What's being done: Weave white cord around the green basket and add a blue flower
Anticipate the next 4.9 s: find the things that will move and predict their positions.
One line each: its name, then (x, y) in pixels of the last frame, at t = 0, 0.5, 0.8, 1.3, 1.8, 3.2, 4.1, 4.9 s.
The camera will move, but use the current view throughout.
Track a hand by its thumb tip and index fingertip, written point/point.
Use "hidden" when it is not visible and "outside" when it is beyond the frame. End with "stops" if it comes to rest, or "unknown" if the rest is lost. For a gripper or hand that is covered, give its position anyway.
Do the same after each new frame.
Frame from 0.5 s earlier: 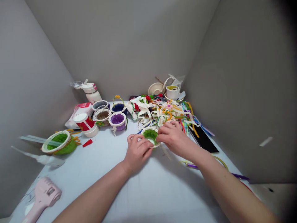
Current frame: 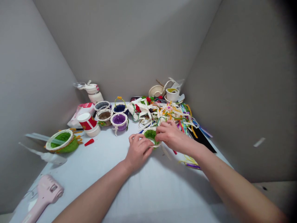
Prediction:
white cord: (155, 142) (153, 145) (153, 142) (154, 142) (150, 152) (162, 149) (154, 144) (151, 143)
left hand: (152, 146)/(153, 147) (152, 145)/(153, 147) (152, 145)/(152, 146) (152, 144)/(152, 145) (152, 144)/(151, 143) (155, 148)/(156, 141) (144, 140)/(144, 146) (146, 144)/(143, 145)
right hand: (159, 137)/(159, 143) (154, 141)/(157, 147) (157, 136)/(152, 139) (158, 147)/(154, 148) (148, 163)/(146, 165) (174, 156)/(171, 157) (161, 147)/(159, 143) (156, 146)/(154, 143)

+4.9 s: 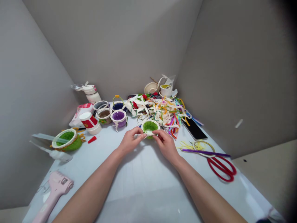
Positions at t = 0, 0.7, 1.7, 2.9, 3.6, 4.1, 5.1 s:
white cord: (150, 134) (149, 133) (150, 134) (153, 134) (154, 134) (155, 130) (154, 131)
left hand: (145, 134)/(143, 136) (141, 133)/(147, 132) (143, 134)/(148, 133) (152, 136)/(153, 135) (154, 135)/(153, 134) (151, 133)/(151, 132) (150, 133)/(150, 133)
right hand: (155, 136)/(152, 134) (155, 135)/(152, 135) (155, 135)/(153, 135) (155, 135)/(153, 136) (157, 135)/(155, 133) (160, 133)/(159, 128) (160, 133)/(157, 134)

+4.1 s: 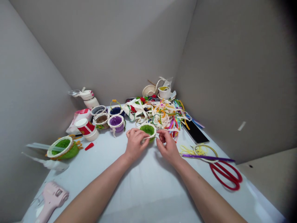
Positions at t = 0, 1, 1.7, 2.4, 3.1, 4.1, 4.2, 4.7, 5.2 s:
white cord: (153, 136) (152, 137) (153, 138) (153, 137) (152, 139) (151, 135) (151, 134) (154, 129) (151, 133)
right hand: (157, 138)/(156, 133) (158, 138)/(155, 140) (158, 139)/(156, 141) (158, 139)/(155, 140) (157, 141)/(155, 142) (150, 127)/(149, 132) (150, 126)/(149, 131) (155, 116)/(155, 120) (154, 128)/(152, 130)

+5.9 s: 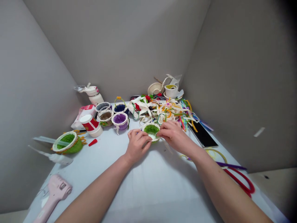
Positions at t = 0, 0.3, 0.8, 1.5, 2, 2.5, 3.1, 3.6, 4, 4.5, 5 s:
white cord: (155, 136) (155, 136) (155, 138) (153, 141) (153, 140) (153, 137) (152, 145) (153, 146) (153, 147) (154, 147) (158, 142)
right hand: (160, 134)/(158, 138) (160, 134)/(158, 139) (159, 135)/(158, 141) (155, 136)/(155, 143) (155, 135)/(151, 136) (156, 143)/(151, 142) (152, 157)/(151, 159) (152, 165)/(152, 169) (156, 170)/(152, 173) (155, 175)/(150, 178) (166, 152)/(159, 153)

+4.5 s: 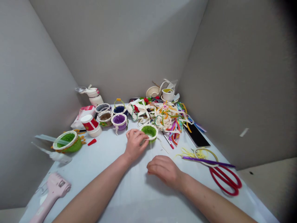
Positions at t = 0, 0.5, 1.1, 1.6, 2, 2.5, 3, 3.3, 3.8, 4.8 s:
white cord: (151, 146) (156, 141) (151, 136) (151, 136) (150, 136) (151, 137) (151, 138) (151, 137) (152, 138) (150, 132)
right hand: (152, 171)/(148, 174) (162, 150)/(156, 151) (156, 136)/(154, 137) (155, 137)/(154, 138) (155, 138)/(153, 139) (154, 140)/(153, 141) (154, 140)/(155, 138) (156, 142)/(155, 145) (155, 138)/(154, 139) (149, 126)/(149, 129)

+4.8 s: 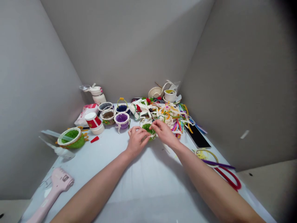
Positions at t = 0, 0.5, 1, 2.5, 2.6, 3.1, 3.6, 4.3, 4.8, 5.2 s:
white cord: (152, 131) (156, 126) (153, 130) (151, 135) (151, 135) (151, 135) (150, 136) (148, 135) (148, 142) (148, 144)
right hand: (152, 125)/(152, 128) (157, 115)/(158, 119) (155, 125)/(153, 125) (156, 130)/(153, 135) (156, 130)/(153, 136) (154, 132)/(153, 137) (152, 133)/(148, 135) (149, 144)/(145, 145) (146, 157)/(144, 159) (146, 158)/(143, 160)

